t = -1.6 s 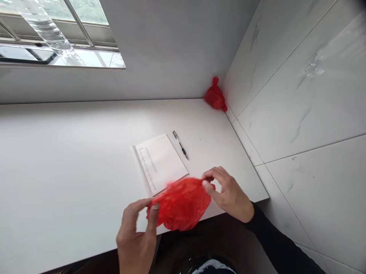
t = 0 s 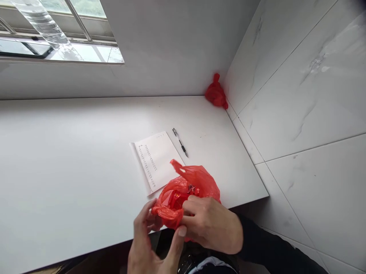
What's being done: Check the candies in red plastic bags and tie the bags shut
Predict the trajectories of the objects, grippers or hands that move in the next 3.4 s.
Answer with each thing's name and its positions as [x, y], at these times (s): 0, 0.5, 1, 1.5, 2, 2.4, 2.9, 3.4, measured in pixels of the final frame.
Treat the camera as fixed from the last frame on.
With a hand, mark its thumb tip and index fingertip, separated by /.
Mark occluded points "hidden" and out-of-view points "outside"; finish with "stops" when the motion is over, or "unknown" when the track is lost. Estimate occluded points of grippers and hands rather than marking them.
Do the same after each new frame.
red plastic bag of candies: [186, 198] [183, 215] [177, 212] [181, 204] [182, 205] [184, 205] [183, 203] [178, 206]
left hand: [176, 221]/[155, 203] [147, 220]/[150, 214] [132, 228]/[148, 212] [168, 216]/[148, 197] [154, 214]/[153, 198] [165, 220]/[160, 198] [165, 211]/[161, 195] [131, 220]/[135, 197]
right hand: [180, 228]/[178, 225] [197, 209]/[198, 211] [187, 191]/[191, 190] [196, 193]/[193, 191] [204, 196]/[198, 194] [206, 192]/[202, 191] [203, 186]/[201, 191] [203, 192]/[193, 187]

